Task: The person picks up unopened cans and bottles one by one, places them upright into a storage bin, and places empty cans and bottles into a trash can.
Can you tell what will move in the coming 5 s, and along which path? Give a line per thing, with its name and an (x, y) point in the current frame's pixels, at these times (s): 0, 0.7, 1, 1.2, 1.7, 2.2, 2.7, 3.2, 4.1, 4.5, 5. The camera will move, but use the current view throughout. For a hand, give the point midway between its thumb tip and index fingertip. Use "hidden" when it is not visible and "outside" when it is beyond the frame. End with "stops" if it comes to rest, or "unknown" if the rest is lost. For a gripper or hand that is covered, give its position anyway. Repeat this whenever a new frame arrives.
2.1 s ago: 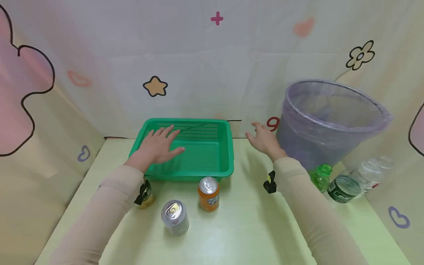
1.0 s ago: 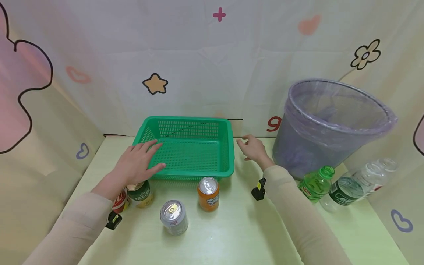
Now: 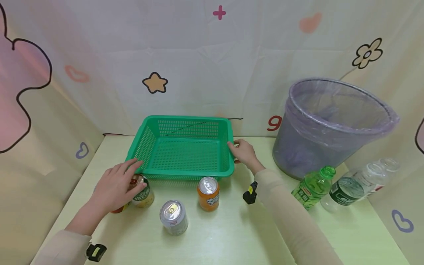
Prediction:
red cola can: (118, 208) (118, 208) (118, 208) (118, 208) (118, 208) (118, 208) (118, 208) (116, 195) stops
left hand: (149, 170) (131, 178) (126, 180) (125, 183) (124, 184) (128, 184) (130, 182) (129, 184) (126, 188) stops

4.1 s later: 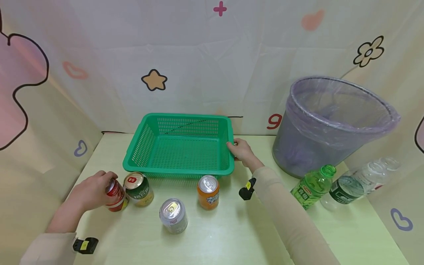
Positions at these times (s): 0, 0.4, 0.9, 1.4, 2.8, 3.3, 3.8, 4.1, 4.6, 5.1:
red cola can: (115, 196) (115, 196) (114, 196) (115, 193) (108, 174) (107, 161) (115, 152) (122, 145) (135, 139) (145, 138)
left hand: (125, 186) (125, 187) (125, 187) (125, 185) (119, 167) (117, 154) (125, 145) (131, 138) (143, 132) (153, 131)

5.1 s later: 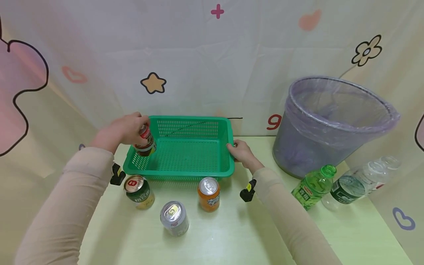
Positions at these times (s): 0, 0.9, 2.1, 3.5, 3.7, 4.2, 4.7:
red cola can: (144, 141) (151, 143) (156, 151) (160, 146) (160, 146) (162, 142) (163, 139)
left hand: (153, 134) (159, 137) (164, 145) (167, 139) (167, 137) (169, 131) (169, 130)

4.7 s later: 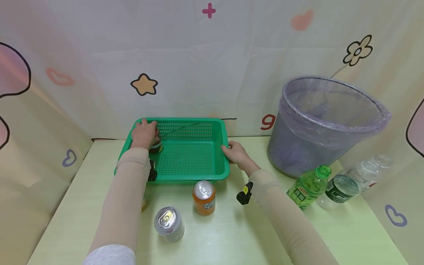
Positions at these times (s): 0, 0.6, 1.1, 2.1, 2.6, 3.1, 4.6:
left hand: (162, 132) (163, 130) (163, 130) (163, 131) (165, 129) (167, 132) (162, 160)

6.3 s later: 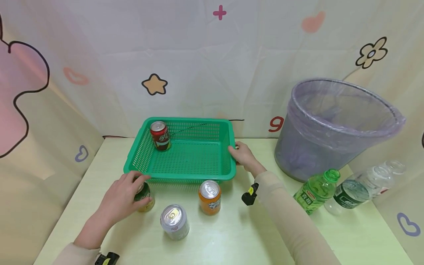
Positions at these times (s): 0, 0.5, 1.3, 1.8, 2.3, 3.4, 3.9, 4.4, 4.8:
left hand: (156, 185) (152, 187) (152, 189) (151, 190) (151, 191) stops

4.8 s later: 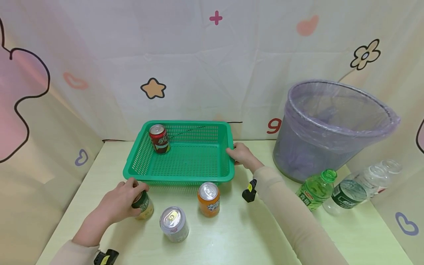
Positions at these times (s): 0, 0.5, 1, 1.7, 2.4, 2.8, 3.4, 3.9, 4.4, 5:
green and gold can: (143, 204) (144, 202) (144, 198) (143, 188) (140, 176) (141, 169) (145, 160) (149, 154) (152, 153) (156, 150)
left hand: (150, 196) (151, 195) (150, 191) (149, 182) (148, 171) (149, 165) (152, 156) (155, 151) (158, 149) (163, 147)

